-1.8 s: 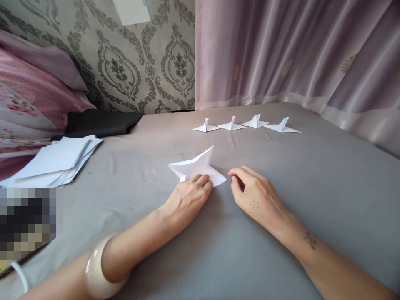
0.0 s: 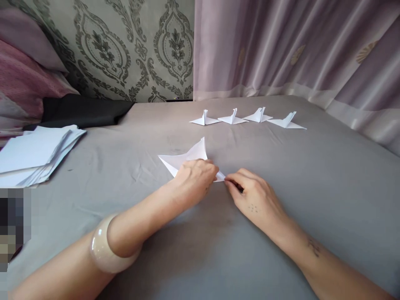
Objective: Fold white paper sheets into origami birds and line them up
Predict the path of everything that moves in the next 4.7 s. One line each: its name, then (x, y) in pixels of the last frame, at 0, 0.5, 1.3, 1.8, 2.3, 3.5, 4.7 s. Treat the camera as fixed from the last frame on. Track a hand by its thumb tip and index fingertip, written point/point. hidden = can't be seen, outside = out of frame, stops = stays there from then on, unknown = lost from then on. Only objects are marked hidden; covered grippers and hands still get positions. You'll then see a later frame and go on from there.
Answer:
partly folded white origami paper: (193, 159) (192, 158) (194, 159) (192, 159) (198, 164) (203, 162) (204, 163)
left hand: (211, 176)/(208, 183) (211, 175)/(207, 183) (212, 177)/(208, 183) (209, 176)/(208, 183) (185, 180)/(188, 180) (199, 169)/(215, 177) (193, 179)/(200, 177)
right hand: (230, 182)/(225, 184) (230, 179)/(225, 184) (238, 178)/(229, 175) (233, 189)/(216, 187) (221, 192)/(215, 187) (211, 196)/(204, 183) (215, 199)/(207, 183)

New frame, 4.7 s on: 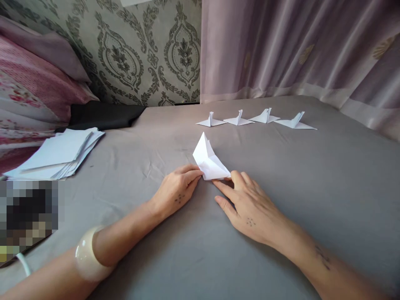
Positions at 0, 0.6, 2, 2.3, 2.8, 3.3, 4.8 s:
left hand: (199, 176)/(206, 175) (201, 184)/(207, 181) (198, 186)/(206, 184) (197, 186)/(207, 184) (197, 186)/(206, 184) (196, 186)/(207, 183) (211, 197)/(215, 179)
right hand: (219, 196)/(212, 181) (218, 193)/(209, 180) (227, 175)/(219, 177) (232, 174)/(223, 176) (226, 176)/(219, 178) (230, 176)/(221, 177) (234, 176)/(228, 183)

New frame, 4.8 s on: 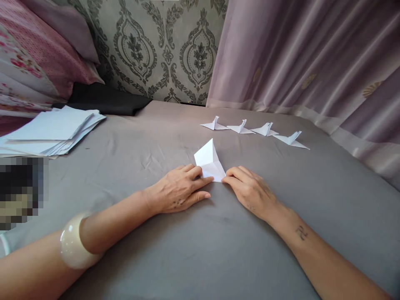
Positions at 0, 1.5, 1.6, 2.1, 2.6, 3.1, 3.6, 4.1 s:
left hand: (208, 197)/(213, 180) (189, 170)/(184, 178) (186, 166)/(183, 173) (185, 167)/(183, 168) unknown
right hand: (232, 180)/(224, 186) (197, 195)/(202, 176) (194, 194)/(201, 176) (212, 191)/(213, 188) unknown

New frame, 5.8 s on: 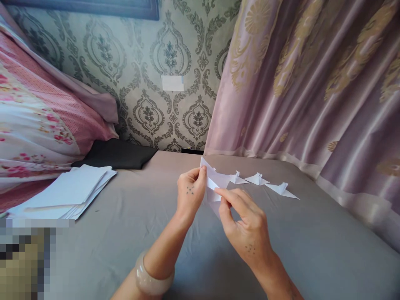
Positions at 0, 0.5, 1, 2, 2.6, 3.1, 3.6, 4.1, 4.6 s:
partly folded white origami paper: (214, 183) (214, 185) (219, 250) (226, 202) (244, 201) (237, 204) (237, 216) (241, 220) (244, 195)
left hand: (208, 168)/(204, 185) (211, 170)/(206, 186) (225, 176)/(225, 181) (205, 195)/(208, 187) (236, 218)/(258, 212) (242, 232)/(250, 213) (231, 218)/(244, 231) (238, 223)/(251, 234) (227, 187)/(238, 186)
right hand: (225, 202)/(214, 194) (223, 205)/(212, 194) (228, 199)/(222, 200) (242, 186)/(247, 174) (257, 184)/(262, 171) (253, 189)/(252, 176) (251, 194)/(242, 181) (250, 194)/(240, 179) (263, 192)/(258, 179)

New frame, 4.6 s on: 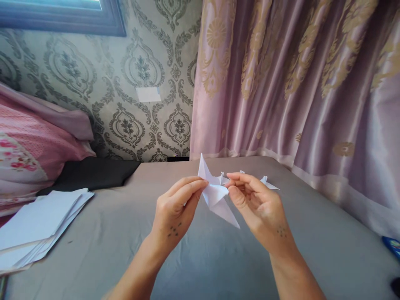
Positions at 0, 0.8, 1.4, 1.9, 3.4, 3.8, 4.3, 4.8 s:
partly folded white origami paper: (215, 195) (219, 250) (217, 208) (207, 193) (211, 208) (214, 210) (199, 192) (203, 193)
left hand: (201, 189)/(209, 187) (188, 182)/(191, 182) (212, 196)/(214, 190) (201, 188)/(207, 188) (209, 194)/(210, 199) (210, 200)/(213, 202) (184, 175)/(185, 178) (203, 189)/(203, 191)
right hand: (231, 189)/(228, 178) (211, 228)/(199, 230) (213, 194)/(212, 193) (214, 187)/(215, 182) (215, 197)/(210, 196) (215, 200)/(212, 202) (225, 198)/(214, 192) (210, 199)/(207, 198)

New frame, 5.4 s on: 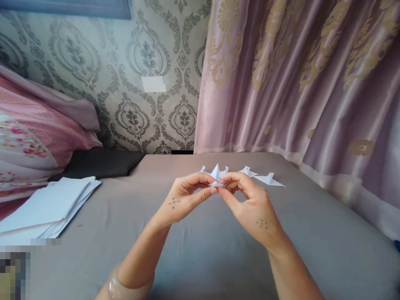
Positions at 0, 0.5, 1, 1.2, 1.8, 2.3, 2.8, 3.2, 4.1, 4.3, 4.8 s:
partly folded white origami paper: (216, 179) (215, 177) (221, 168) (219, 167) (212, 165) (214, 172) (215, 171) (217, 174) (222, 193) (222, 186) (225, 183)
left hand: (217, 191)/(219, 185) (214, 184)/(214, 179) (214, 192)/(220, 190) (213, 195)/(223, 193) (208, 189)/(216, 186) (211, 199)/(222, 199) (211, 198)/(222, 200) (215, 205)/(224, 209) (216, 195)/(221, 189) (218, 191)/(214, 171) (218, 183)/(214, 180)
right hand: (221, 188)/(222, 182) (218, 187)/(214, 186) (223, 185)/(221, 181) (224, 184)/(226, 173) (227, 187)/(225, 179) (224, 197)/(222, 193) (227, 195)/(221, 179) (232, 194)/(218, 189) (214, 210)/(217, 174) (218, 197)/(223, 173) (218, 190)/(219, 170)

